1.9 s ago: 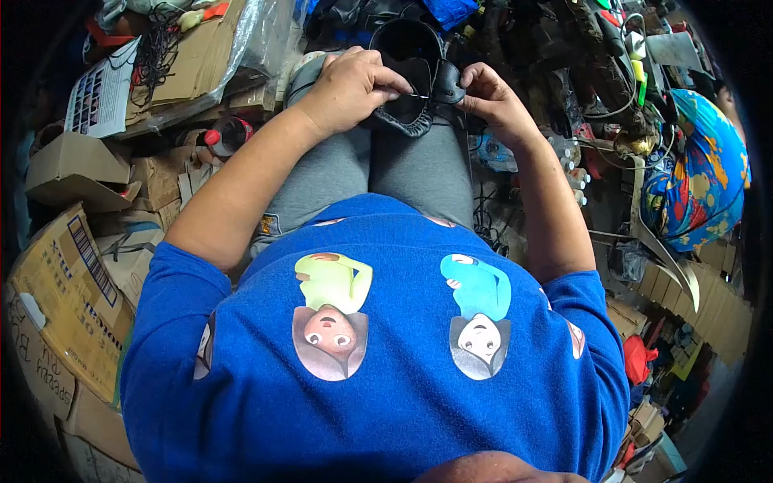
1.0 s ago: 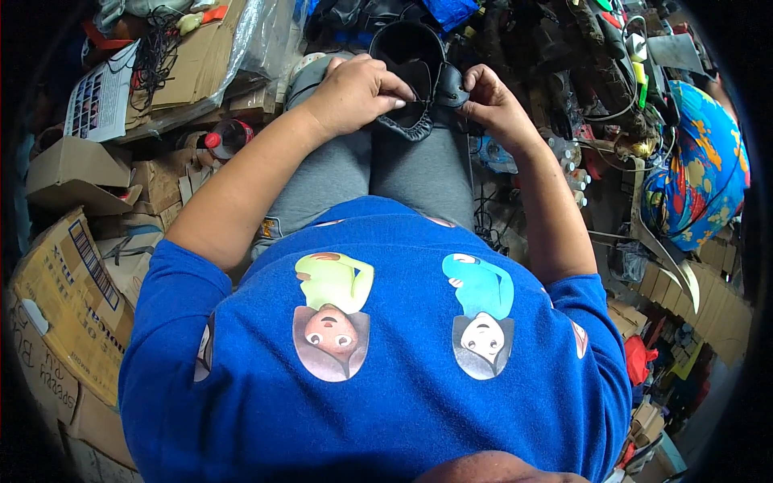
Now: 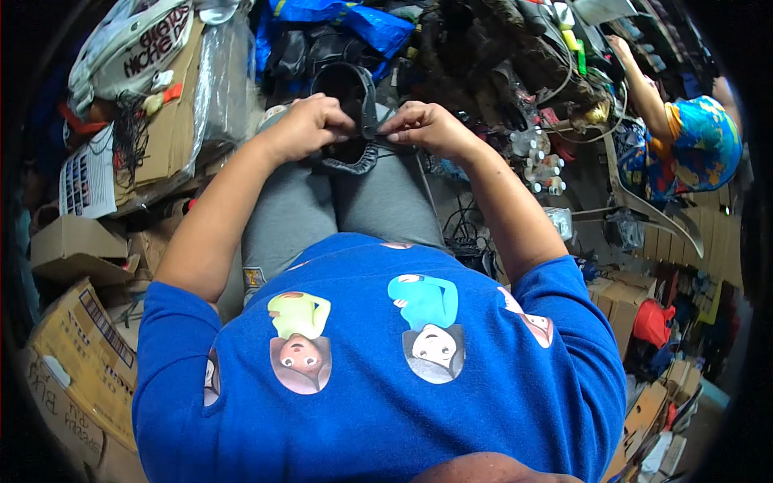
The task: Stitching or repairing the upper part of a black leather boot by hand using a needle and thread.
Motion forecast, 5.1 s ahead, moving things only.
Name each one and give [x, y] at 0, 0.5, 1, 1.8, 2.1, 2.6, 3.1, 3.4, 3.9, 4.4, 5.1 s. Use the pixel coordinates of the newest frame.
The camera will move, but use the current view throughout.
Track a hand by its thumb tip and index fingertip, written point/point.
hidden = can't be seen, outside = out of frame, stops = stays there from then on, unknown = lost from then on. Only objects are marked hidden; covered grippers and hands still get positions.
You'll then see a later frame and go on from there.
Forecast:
sewing needle with black thread: hidden hidden hidden hidden [390, 142] [389, 141] [422, 112] hidden hidden hidden [426, 107]
sewing needle with black thread: [377, 134] [375, 137] [376, 132] [376, 142] hidden hidden hidden hidden [323, 150] hidden hidden
left hand: [339, 138]/[346, 131] [341, 132]/[350, 128] [340, 147]/[345, 132] [350, 148]/[352, 145] [342, 154]/[343, 149] [340, 153]/[345, 150] [347, 149]/[353, 144] [342, 149]/[352, 142] [303, 155]/[301, 156] [381, 111]/[360, 98] [310, 77]/[343, 74]
right hand: [393, 141]/[382, 132] [385, 144]/[375, 135] [387, 146]/[379, 131] [382, 145]/[386, 142] [398, 142]/[404, 142] [406, 144]/[410, 139] [424, 112]/[429, 106] [404, 126]/[403, 127] [405, 131]/[397, 131] [394, 138]/[391, 133] [487, 65]/[467, 69]

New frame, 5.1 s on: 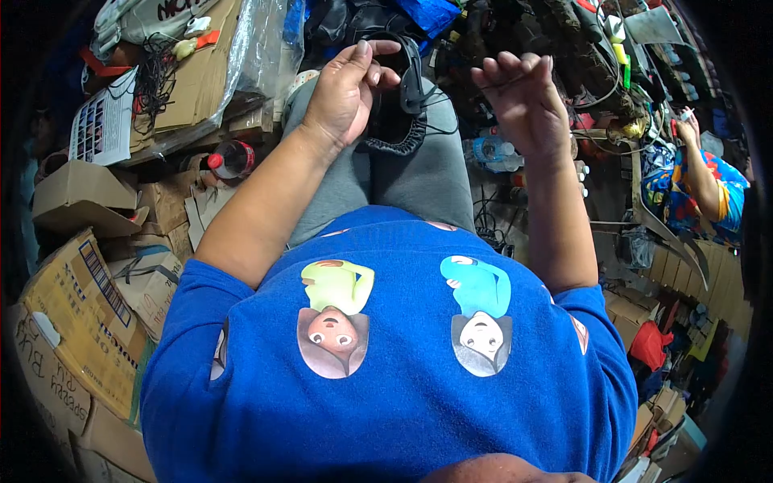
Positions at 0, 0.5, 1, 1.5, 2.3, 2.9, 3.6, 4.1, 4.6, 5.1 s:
sewing needle with black thread: [478, 91] [549, 157] [432, 107] [426, 113] hidden hidden hidden hidden hidden hidden
sewing needle with black thread: hidden hidden hidden hidden hidden hidden hidden [443, 112] [425, 109] hidden
left hand: [363, 40]/[397, 44] [150, 92]/[161, 80] [401, 99]/[412, 74] [407, 110]/[418, 99] [393, 107]/[408, 101] [284, 46]/[287, 76] [383, 79]/[363, 65] [415, 108]/[413, 96] [382, 108]/[395, 97] [388, 107]/[408, 94]
right hand: [544, 61]/[525, 60] [551, 164]/[560, 165] [446, 111]/[442, 103] [434, 120]/[433, 111] [436, 111]/[431, 110] [480, 128]/[474, 128] [483, 90]/[472, 90] [463, 123]/[456, 113] [448, 123]/[434, 107] [437, 118]/[405, 74]

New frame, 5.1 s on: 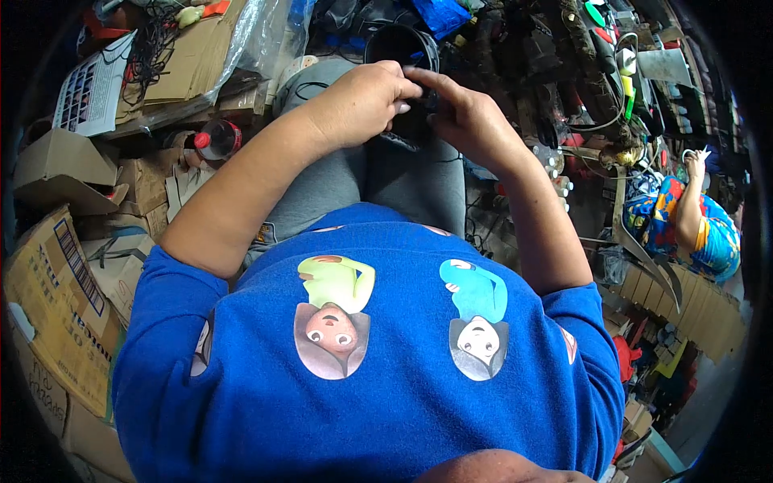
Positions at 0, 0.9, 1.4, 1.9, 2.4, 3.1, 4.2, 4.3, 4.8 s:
sewing needle with black thread: hidden [422, 103] [424, 103] hidden hidden hidden [490, 120] [498, 89] hidden
left hand: [395, 105]/[416, 95] [400, 98]/[412, 93] [397, 97]/[412, 94] [396, 98]/[409, 96] [393, 98]/[406, 96] [410, 109]/[421, 99] [298, 101]/[297, 102] [363, 58]/[364, 65] [198, 102]/[188, 101]
right hand: [443, 123]/[418, 74] [457, 125]/[449, 91] [447, 122]/[449, 89] [443, 123]/[438, 110] [443, 124]/[437, 112] [439, 118]/[435, 106] [499, 127]/[499, 129] [527, 82]/[511, 79] [526, 157]/[532, 163]

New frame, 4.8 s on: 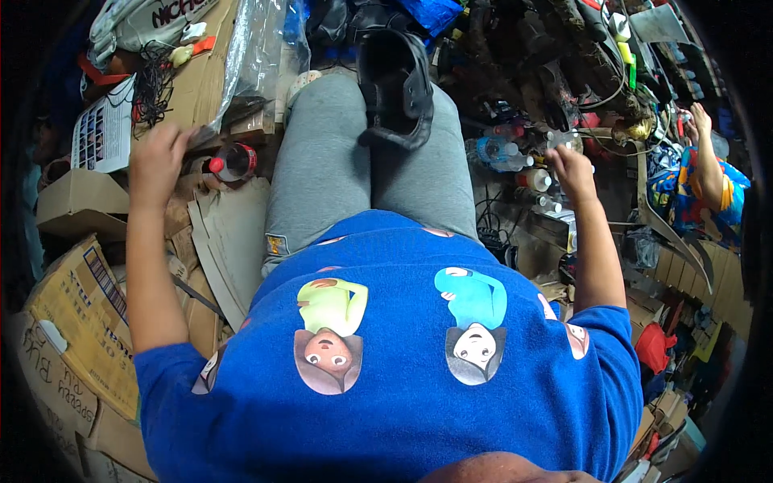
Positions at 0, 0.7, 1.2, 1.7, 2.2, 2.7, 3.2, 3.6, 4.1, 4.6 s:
black leather boot: [395, 89] [390, 73] [465, 64] [450, 99] [403, 60] [405, 40] [388, 34] [362, 45] [332, 49] [301, 99]
left hand: [204, 133]/[195, 133] [388, 67]/[420, 65] [456, 48]/[453, 11] [473, 98]/[489, 34] [411, 76]/[434, 10] [414, 62]/[424, 13] [394, 39]/outside [374, 34]/outside [303, 22]/[307, 5] [264, 71]/[273, 65]
right hand: [534, 143]/[542, 149] [516, 150]/[521, 133] [456, 89]/[477, 64] [513, 87]/[482, 64] [426, 63]/[402, 47] [431, 36]/[416, 28] [431, 21]/[403, 23] [408, 18]/[389, 20] [423, 60]/[403, 69] [531, 49]/[520, 67]

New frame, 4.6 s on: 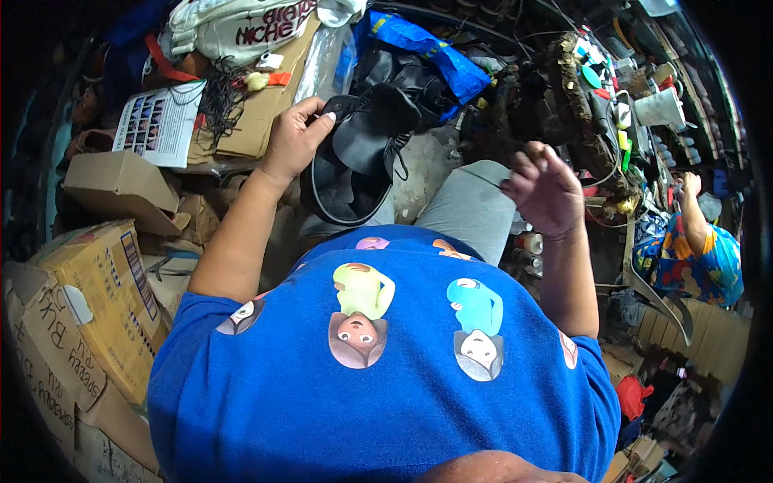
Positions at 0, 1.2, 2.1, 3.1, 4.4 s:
black leather boot: [359, 152] [352, 169] [350, 170] [355, 165] [375, 118]
left hand: [334, 120]/[341, 117] [335, 137]/[338, 134] [338, 139]/[346, 135] [338, 141]/[351, 135] [364, 129]/[356, 103]
right hand: [546, 153]/[536, 167] [407, 133]/[397, 116] [367, 149]/[365, 137] [382, 142]/[364, 140] [389, 117]/[386, 104]

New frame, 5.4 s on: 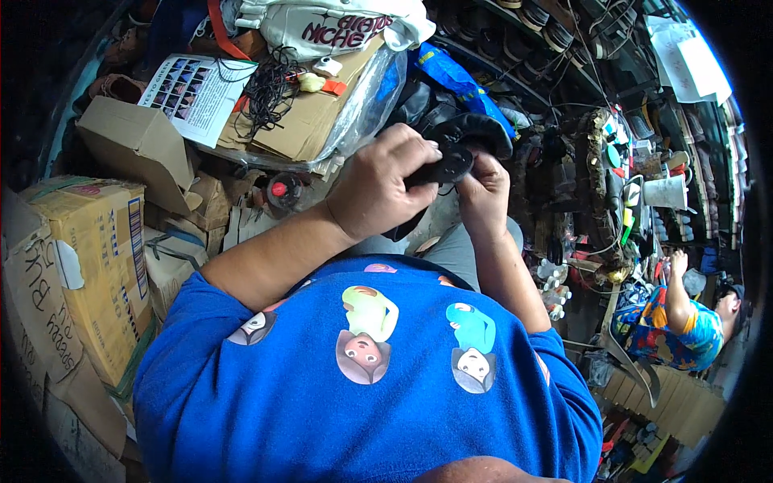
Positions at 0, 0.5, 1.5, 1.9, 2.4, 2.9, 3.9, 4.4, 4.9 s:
black leather boot: [443, 163] [461, 167] [496, 196] [519, 235] [532, 234] [530, 237] [515, 240] [508, 249] [524, 247]
left hand: [428, 177]/[432, 154] [438, 189]/[453, 161] [487, 207]/[502, 182] [511, 237]/[527, 221] [524, 240]/[538, 224] [523, 238]/[540, 224] [530, 215]/[539, 204] [526, 219]/[531, 215] [535, 236]/[541, 228]
right hand: [445, 164]/[443, 155] [457, 178]/[454, 156] [494, 205]/[495, 189] [517, 239]/[517, 223] [531, 240]/[527, 226] [526, 243]/[529, 236] [530, 233]/[534, 224] [527, 244]/[528, 234] [535, 248]/[534, 239]

